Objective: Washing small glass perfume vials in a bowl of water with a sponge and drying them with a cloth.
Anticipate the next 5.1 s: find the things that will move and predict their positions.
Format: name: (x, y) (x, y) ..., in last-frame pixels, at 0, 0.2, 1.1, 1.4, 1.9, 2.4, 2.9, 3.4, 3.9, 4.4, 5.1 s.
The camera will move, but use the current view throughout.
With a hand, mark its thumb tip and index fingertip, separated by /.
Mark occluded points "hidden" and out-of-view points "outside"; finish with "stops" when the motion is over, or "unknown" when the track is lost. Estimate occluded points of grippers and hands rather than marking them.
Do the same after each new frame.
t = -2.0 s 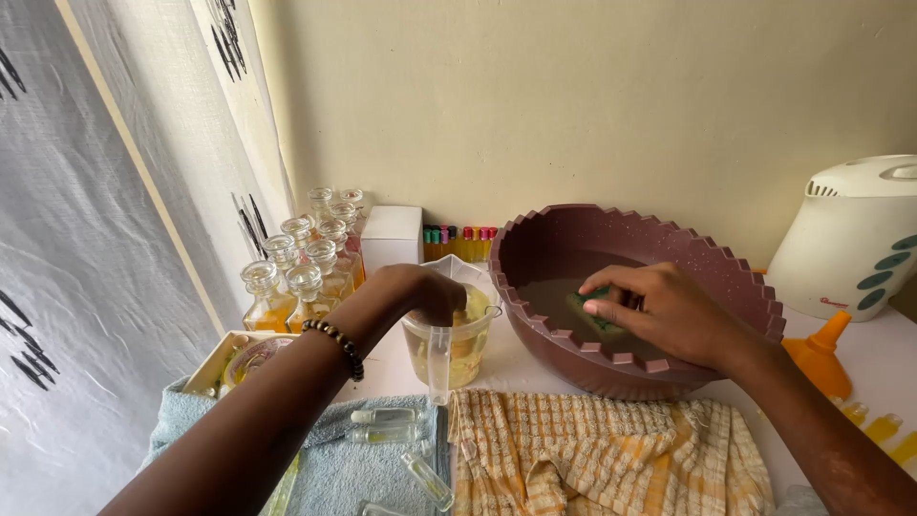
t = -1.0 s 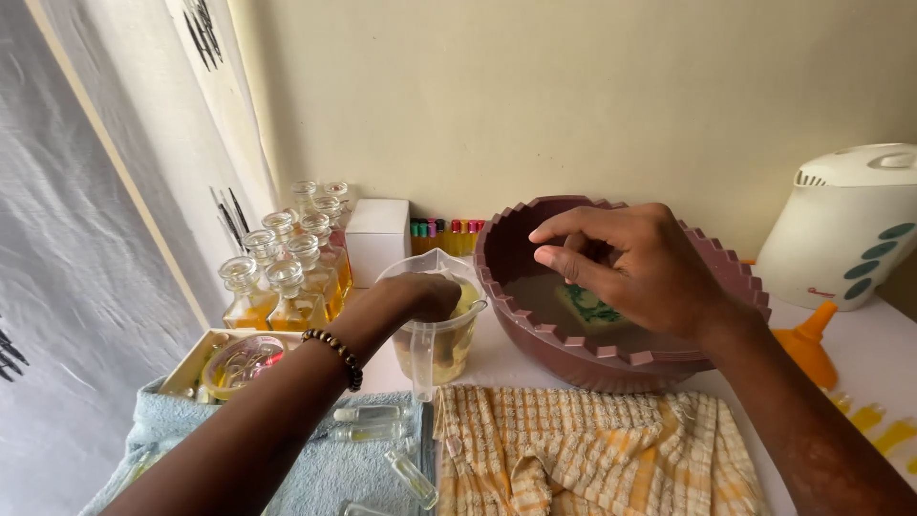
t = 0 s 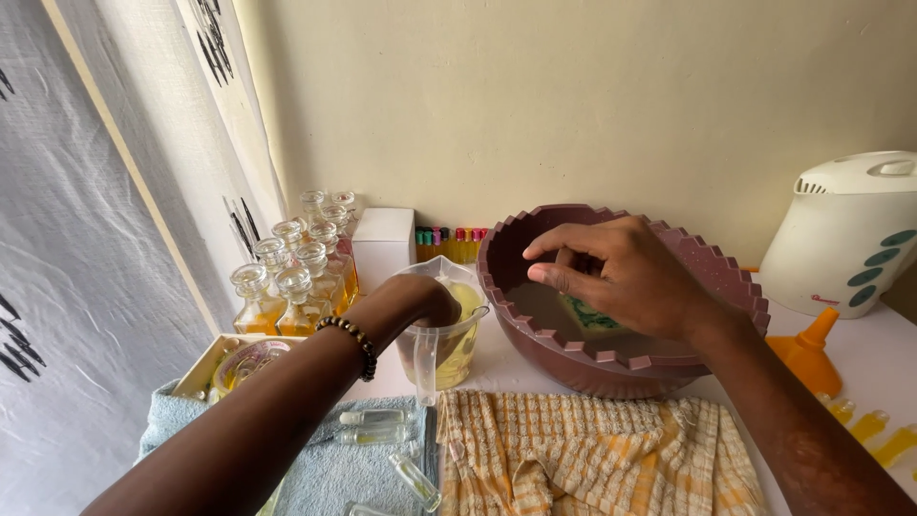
left hand: (437, 336)/(432, 327) (448, 336)/(431, 328) (422, 337)/(432, 323) (414, 324)/(429, 316) (431, 342)/(431, 337) (428, 332)/(431, 330) (428, 346)/(441, 328) (442, 289)/(445, 287) (436, 257)/(447, 246) (449, 277)/(450, 290) (447, 312)/(454, 307)
right hand: (536, 276)/(526, 262) (536, 274)/(528, 267) (532, 303)/(523, 297) (534, 314)/(526, 308) (542, 330)/(523, 324) (555, 338)/(528, 330) (557, 341)/(531, 334) (556, 345)/(530, 333) (558, 351)/(536, 340) (568, 349)/(542, 339) (550, 328)/(534, 318)

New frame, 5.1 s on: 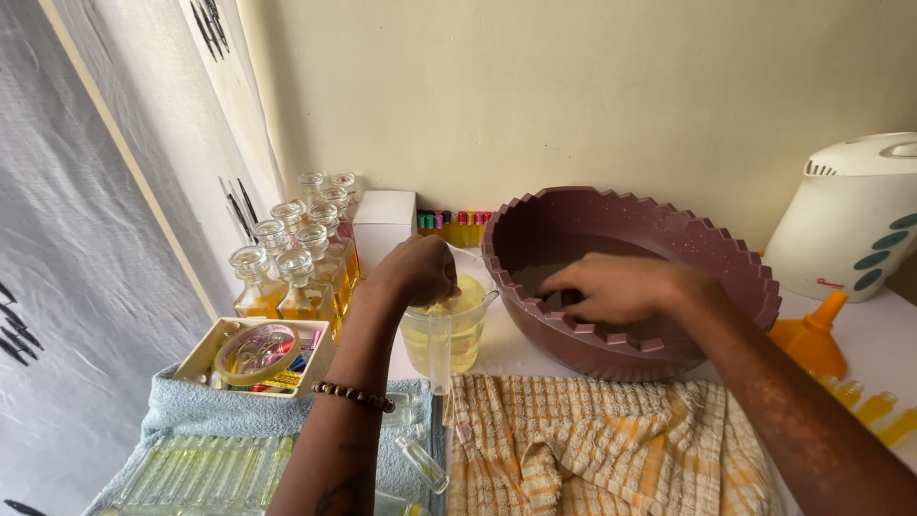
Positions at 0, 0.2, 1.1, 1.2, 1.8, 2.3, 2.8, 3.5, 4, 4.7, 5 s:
left hand: (448, 294)/(456, 290) (449, 295)/(456, 290) (444, 299)/(460, 292) (442, 306)/(454, 300) (442, 304)/(448, 305) (441, 311)/(448, 304) (441, 300)/(446, 300) (450, 284)/(459, 282) (446, 312)/(450, 302) (472, 252)/(475, 259) (454, 230)/(446, 247)
right hand: (554, 310)/(538, 300) (519, 251)/(515, 236) (538, 295)/(528, 298) (538, 291)/(528, 299) (537, 292)/(533, 312) (536, 294)/(539, 311) (537, 292)/(542, 313) (538, 286)/(530, 287) (524, 299)/(516, 299) (478, 256)/(466, 242) (462, 245)/(454, 237)

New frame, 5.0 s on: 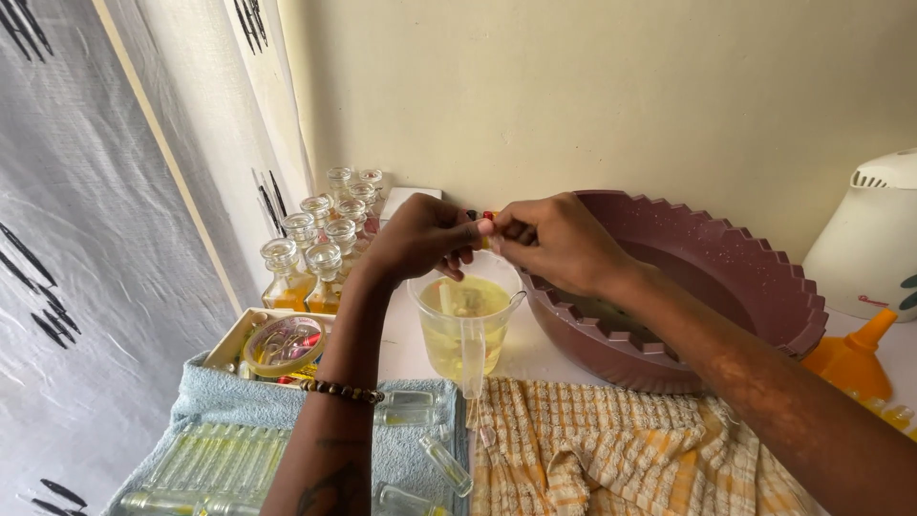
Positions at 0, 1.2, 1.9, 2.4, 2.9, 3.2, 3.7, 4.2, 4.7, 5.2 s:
left hand: (488, 230)/(478, 248) (444, 244)/(457, 236) stops
right hand: (496, 246)/(488, 237) (456, 304)/(454, 300) (463, 302)/(452, 295) (463, 302)/(453, 303) (463, 303)/(455, 300) stops

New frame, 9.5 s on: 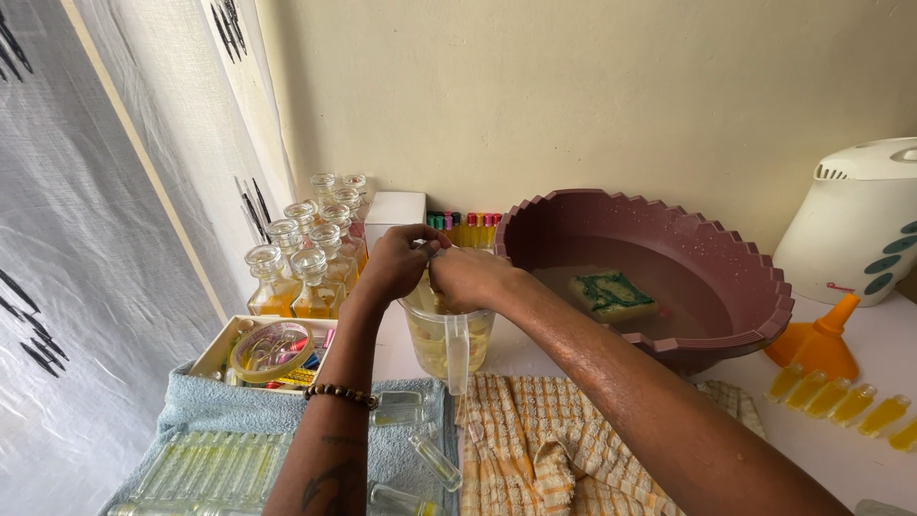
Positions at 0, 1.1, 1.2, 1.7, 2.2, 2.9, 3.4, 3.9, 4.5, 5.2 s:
green and yellow sponge: (613, 295) (613, 295) (613, 295) (613, 295) (613, 295) (613, 295) (613, 295) (617, 312) (606, 248) (607, 265)
small clear vial stopper: hidden hidden hidden (443, 262) (562, 260) (577, 272) hidden hidden (597, 235) (602, 235)
left hand: (435, 242)/(448, 239) (438, 244)/(448, 239) (438, 243)/(449, 237) (441, 243)/(450, 241) (444, 245)/(450, 240) (562, 288)/(576, 273) (572, 257)/(577, 257) (554, 294)/(560, 293) (591, 247)/(589, 253) (604, 240)/(604, 247)
right hand: (446, 307)/(446, 298) (442, 297)/(442, 291) (453, 286)/(447, 283) (463, 267)/(453, 276) (572, 265)/(568, 267) (586, 300)/(584, 309) (586, 258)/(581, 211) (616, 337)/(610, 336) (604, 236)/(630, 270) (619, 219)/(609, 226)

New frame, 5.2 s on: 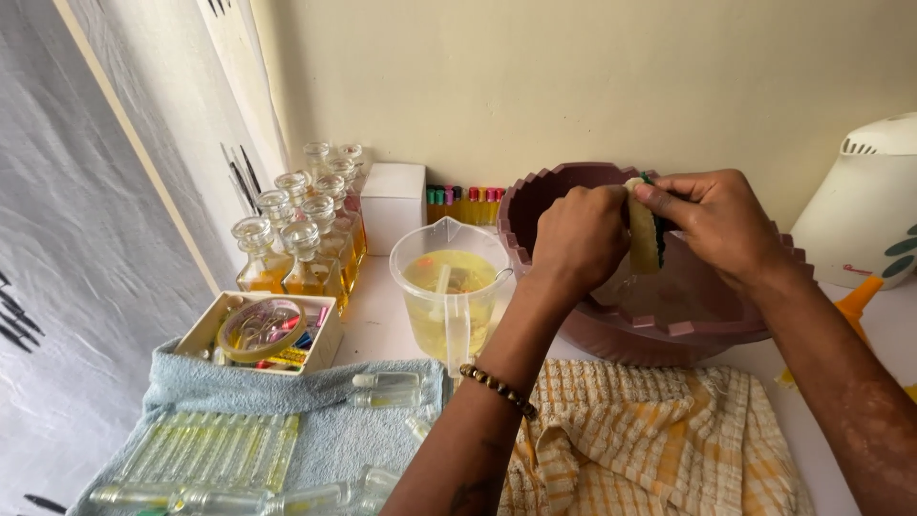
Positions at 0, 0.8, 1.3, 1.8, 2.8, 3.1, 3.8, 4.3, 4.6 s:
green and yellow sponge: (643, 226) (666, 210) (679, 207) (667, 197) (682, 180) (663, 165) (637, 171) (655, 261) (652, 201)
left hand: (617, 213)/(617, 220) (631, 208)/(634, 219) (620, 216)/(622, 213) (612, 222)/(610, 243) (633, 209)/(642, 237) (626, 204)/(635, 231) (619, 215)/(617, 225) (614, 254)/(612, 259) (595, 251)/(601, 246)
right hand: (635, 189)/(624, 197) (649, 194)/(647, 220) (645, 197)/(640, 207) (634, 205)/(619, 210) (654, 216)/(635, 201) (647, 217)/(635, 201) (638, 227)/(630, 206) (689, 321)/(656, 334) (631, 268)/(623, 261)

